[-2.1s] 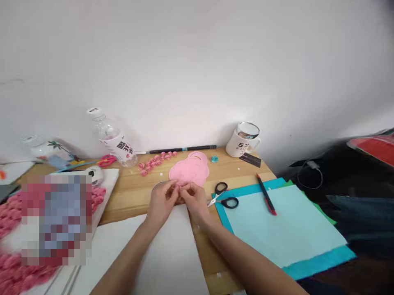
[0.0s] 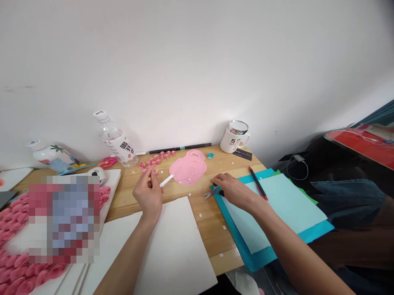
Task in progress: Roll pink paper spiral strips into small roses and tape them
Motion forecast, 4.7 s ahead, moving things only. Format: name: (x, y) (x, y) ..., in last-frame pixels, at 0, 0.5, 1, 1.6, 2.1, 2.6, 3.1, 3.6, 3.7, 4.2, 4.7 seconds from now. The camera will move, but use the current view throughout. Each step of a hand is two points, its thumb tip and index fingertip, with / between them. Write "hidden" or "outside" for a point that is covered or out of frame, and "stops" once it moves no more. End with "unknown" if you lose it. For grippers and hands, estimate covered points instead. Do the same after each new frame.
black-handled scissors: (214, 183) (203, 180) (184, 191) (186, 191) (215, 188) (221, 192) (223, 185) stops
small pink paper rose: (153, 171) (152, 171) (154, 172) (156, 172) (165, 173) (172, 178) (176, 177) (181, 179) (182, 179) stops
thin roll of white tape: (166, 180) (165, 181) (167, 181) (167, 181) (172, 185) (174, 189) stops
left hand: (154, 173)/(154, 165) (153, 172)/(152, 165) (155, 172)/(155, 166) (157, 173)/(157, 167) (165, 175)/(168, 169) (173, 180)/(177, 177) (177, 177)/(178, 173) (181, 177)/(182, 175) (182, 178)/(184, 176) (184, 178)/(185, 177) (186, 179)/(186, 178)

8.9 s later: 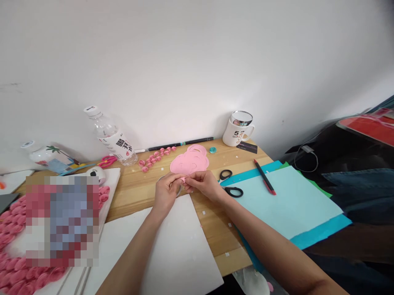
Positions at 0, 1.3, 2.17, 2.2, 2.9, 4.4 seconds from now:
right hand: (185, 180)/(184, 183) (190, 178)/(186, 180) (189, 179)/(188, 178) (189, 179)/(188, 177) (185, 181)/(182, 176) (183, 183)/(182, 177)

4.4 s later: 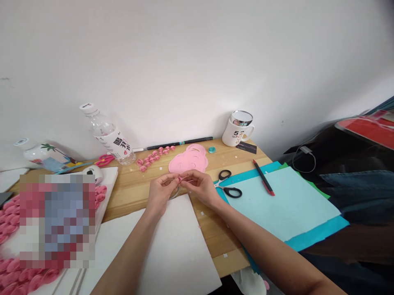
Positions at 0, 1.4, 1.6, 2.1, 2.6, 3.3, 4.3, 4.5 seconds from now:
small pink paper rose: (179, 179) (176, 147) stops
pink paper spiral strip: (190, 163) (190, 163) (190, 163) (183, 168) (178, 167) (163, 179) (185, 193) (184, 195)
left hand: (182, 178)/(181, 176) (166, 170)/(172, 174) (168, 171)/(173, 178) (164, 171)/(171, 178) (162, 173)/(168, 179) (168, 170)/(170, 171) (182, 177)/(184, 181) (183, 178)/(183, 184)
right hand: (182, 183)/(180, 177) (176, 147)/(176, 148) (178, 148)/(179, 147) (182, 170)/(184, 161) (186, 163)/(184, 159) (183, 171)/(184, 174) (186, 176)/(185, 177) (186, 178)/(185, 178)

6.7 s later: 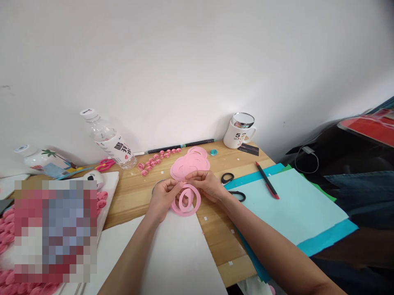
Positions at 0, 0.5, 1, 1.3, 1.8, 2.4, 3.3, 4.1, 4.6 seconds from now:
right hand: (188, 183)/(187, 178) (188, 184)/(187, 179) (188, 184)/(186, 179) (188, 184)/(187, 179) (188, 185)/(187, 179) (188, 184)/(187, 178) (188, 185)/(188, 178) (186, 183)/(186, 181) (193, 175)/(191, 174)

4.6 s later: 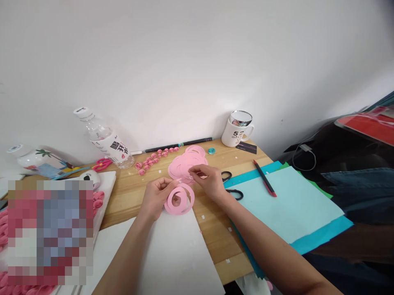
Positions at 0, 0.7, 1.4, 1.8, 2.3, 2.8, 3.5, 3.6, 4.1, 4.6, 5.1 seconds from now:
right hand: (190, 175)/(189, 174) (186, 182)/(183, 180) (183, 185)/(181, 183) (186, 181)/(180, 181) (184, 181)/(180, 181) (184, 183)/(182, 179) (185, 183)/(184, 175) (185, 183)/(185, 174) (184, 188)/(186, 179) (185, 186)/(187, 184) (186, 182)/(185, 179)

